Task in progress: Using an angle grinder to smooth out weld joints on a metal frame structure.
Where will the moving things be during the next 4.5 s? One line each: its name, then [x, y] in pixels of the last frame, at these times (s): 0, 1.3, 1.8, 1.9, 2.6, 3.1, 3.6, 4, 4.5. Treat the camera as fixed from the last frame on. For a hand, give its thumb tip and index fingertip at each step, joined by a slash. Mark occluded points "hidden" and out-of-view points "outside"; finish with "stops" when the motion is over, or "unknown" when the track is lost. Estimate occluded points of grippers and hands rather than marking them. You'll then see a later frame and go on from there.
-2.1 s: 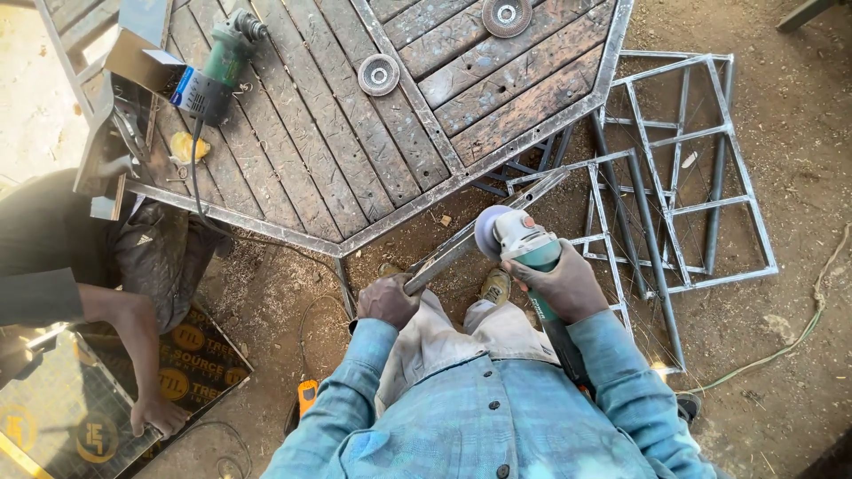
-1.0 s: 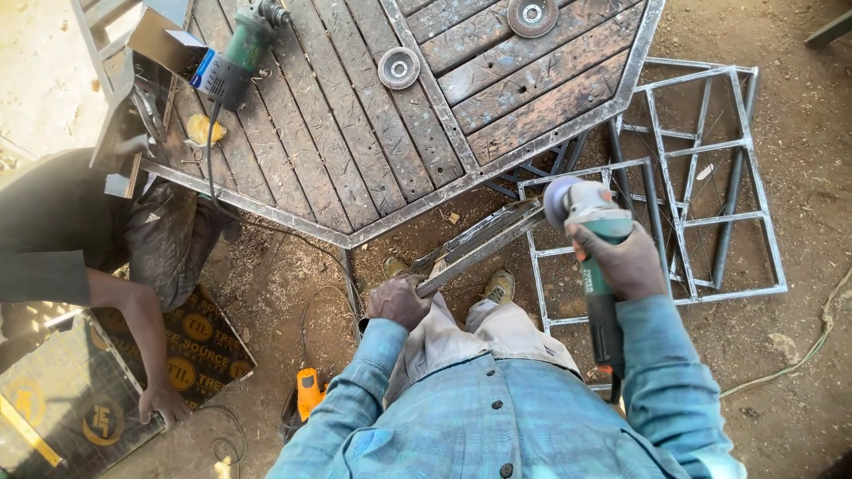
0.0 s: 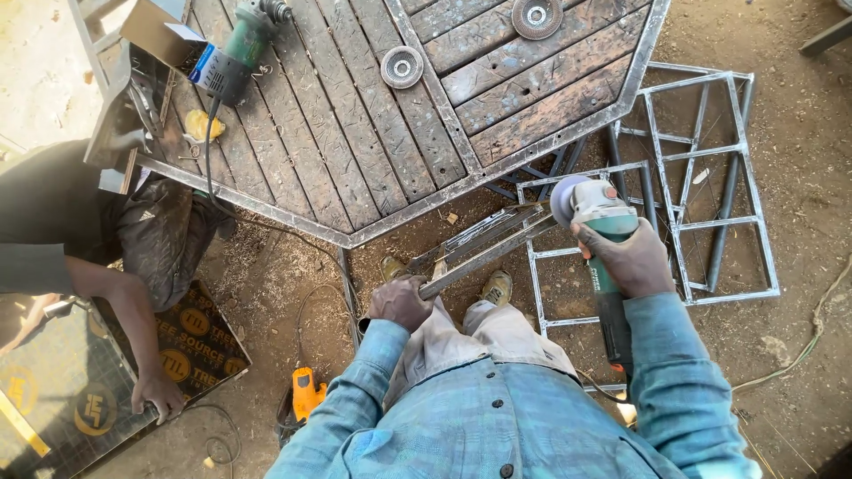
teal angle grinder with silver head and purple disc: [604, 249] [566, 305] [491, 320] [470, 326] [425, 327] [402, 333] [395, 330] [391, 324] [384, 328]
welded metal frame with round tube and wire bracing: [490, 243] [477, 232] [471, 241] [469, 243] [473, 240] [471, 238] [469, 233] stops
left hand: [432, 300]/[426, 284] [386, 306]/[378, 294] [387, 303]/[382, 295] [388, 303]/[383, 292] [389, 296]/[390, 292] stops
right hand: [568, 229]/[612, 230] [509, 299]/[551, 296] [453, 320]/[503, 303] [432, 331]/[485, 311] [394, 348]/[452, 322] [383, 354]/[427, 328] [376, 351]/[419, 325] [372, 347]/[415, 321] [366, 352]/[408, 324]

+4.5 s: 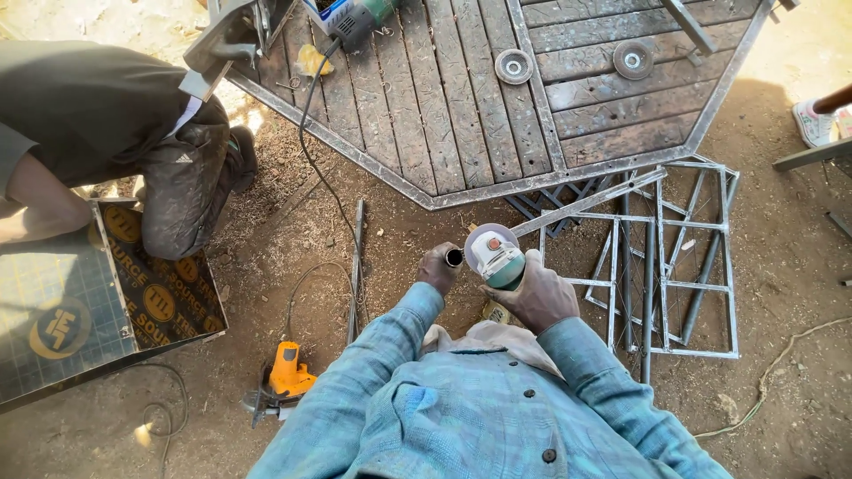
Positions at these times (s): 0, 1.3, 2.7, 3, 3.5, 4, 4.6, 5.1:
teal angle grinder with silver head and purple disc: [503, 269] [517, 266] [589, 250] [567, 262] [562, 267] [589, 269] [590, 268] [598, 266]
right hand: [484, 286]/[525, 270] [494, 286]/[538, 273] [559, 254]/[608, 257] [539, 267]/[582, 268] [534, 273]/[571, 270] [560, 264]/[587, 269] [555, 254]/[572, 265] [566, 245]/[583, 256]

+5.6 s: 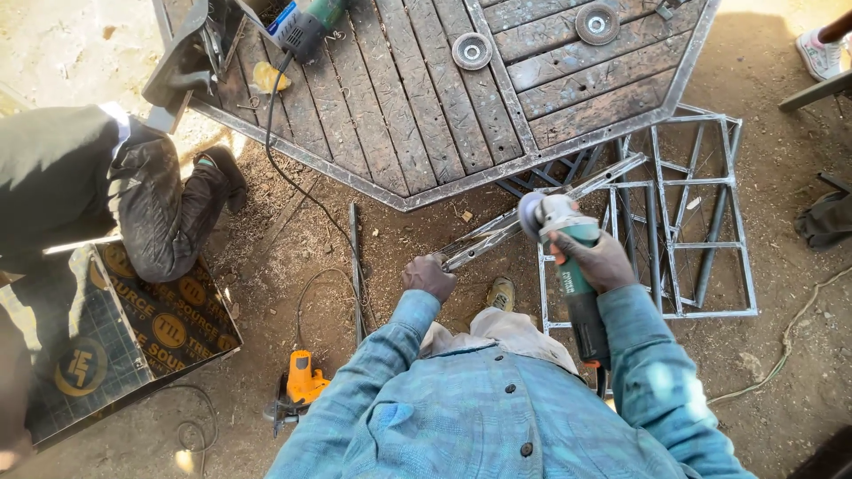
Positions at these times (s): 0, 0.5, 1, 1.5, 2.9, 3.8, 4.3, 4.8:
teal angle grinder with silver head and purple disc: [570, 255] [577, 251] [586, 249] [568, 253] [531, 222] [524, 241] [524, 292] [510, 271]
welded metal frame with round tube and wire bracing: [530, 217] [531, 217] [531, 213] [535, 212] [542, 185] [553, 200] [541, 242] [535, 246]
left hand: [443, 277]/[447, 267] [446, 275]/[446, 264] [442, 274]/[446, 263] [442, 273]/[447, 263] [443, 253]/[441, 246] [447, 272]/[450, 257] [415, 278]/[423, 269] [414, 289]/[419, 280]
right hand: [547, 231]/[564, 242] [558, 228]/[573, 241] [556, 228]/[572, 243] [543, 232]/[559, 241] [518, 238]/[542, 222] [510, 253]/[539, 242] [507, 302]/[540, 297] [497, 289]/[526, 275]

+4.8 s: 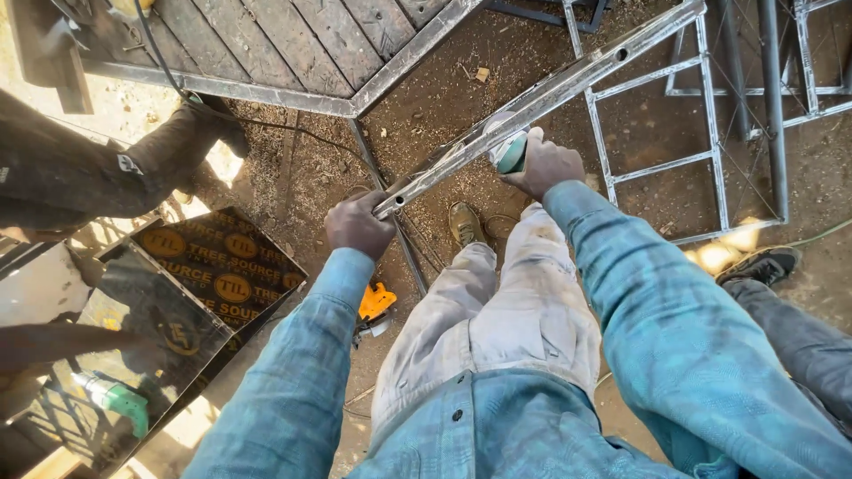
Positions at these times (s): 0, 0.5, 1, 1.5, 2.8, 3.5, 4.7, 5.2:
teal angle grinder with silver head and purple disc: [510, 150] [493, 152] [514, 137] [516, 135] [583, 102] [529, 121] [575, 93] [576, 92]
welded metal frame with round tube and wire bracing: [532, 106] [529, 110] [525, 113] [509, 112] [497, 109] [488, 112] [480, 101] [494, 105]
left hand: [385, 216]/[389, 203] [384, 216]/[391, 201] [380, 215]/[388, 199] [374, 206]/[380, 194] [354, 193]/[355, 179] [360, 191]/[358, 175] [363, 182]/[353, 160] [359, 185]/[363, 169]
right hand: [497, 180]/[534, 149] [487, 179]/[520, 144] [501, 158]/[541, 132] [501, 154]/[539, 134] [554, 102]/[587, 104] [499, 121]/[532, 124] [557, 66]/[573, 76] [558, 66]/[585, 77]

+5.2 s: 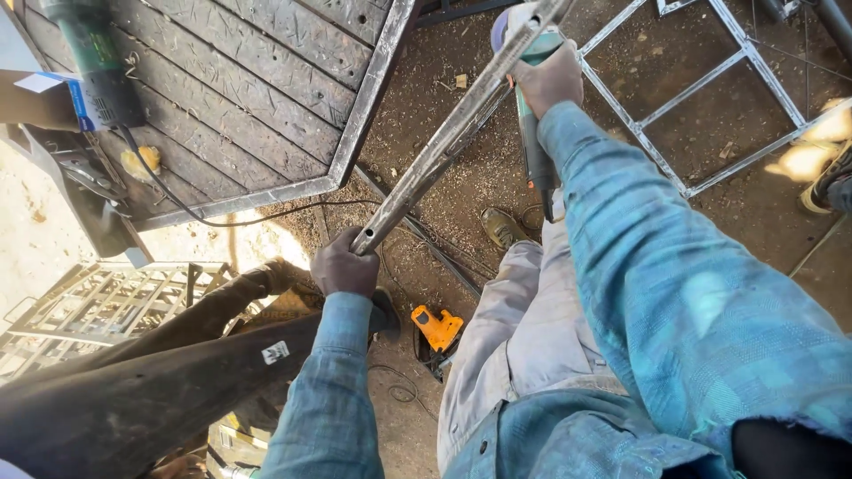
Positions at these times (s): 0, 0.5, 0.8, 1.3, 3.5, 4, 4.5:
teal angle grinder with silver head and purple disc: [535, 69] [515, 121] [513, 118] [522, 126] outside outside outside
welded metal frame with round tube and wire bracing: [459, 117] [456, 126] [453, 125] [459, 129] [512, 171] [479, 127] [445, 81]
left hand: [362, 243]/[361, 228] [364, 241]/[358, 225] [367, 247]/[363, 232] [373, 247]/[371, 234] [482, 310]/[478, 306] [442, 268]/[423, 255] [405, 240]/[394, 227]
right hand: [504, 54]/[539, 50] [485, 106]/[515, 95] [480, 102]/[514, 98] [479, 115]/[514, 108] outside outside [816, 213]/[823, 184]

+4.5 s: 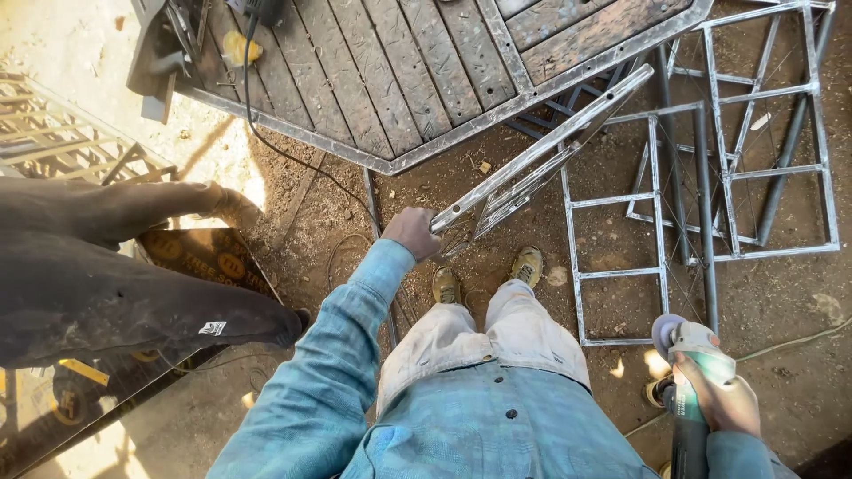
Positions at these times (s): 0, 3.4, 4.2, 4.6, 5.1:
teal angle grinder with silver head and purple disc: [694, 383] [732, 405] [662, 395] [626, 389] [612, 321]
welded metal frame with round tube and wire bracing: [535, 164] [524, 34] [497, 58] [501, 69] [494, 48]
left hand: [441, 239]/[434, 226] outside [324, 20]/[320, 6] [338, 47]/[329, 12] [457, 203]/[484, 172]
right hand: [678, 360]/[686, 350] [648, 345]/[654, 358] [612, 205]/[618, 218] [637, 234]/[639, 242] [604, 302]/[613, 325]

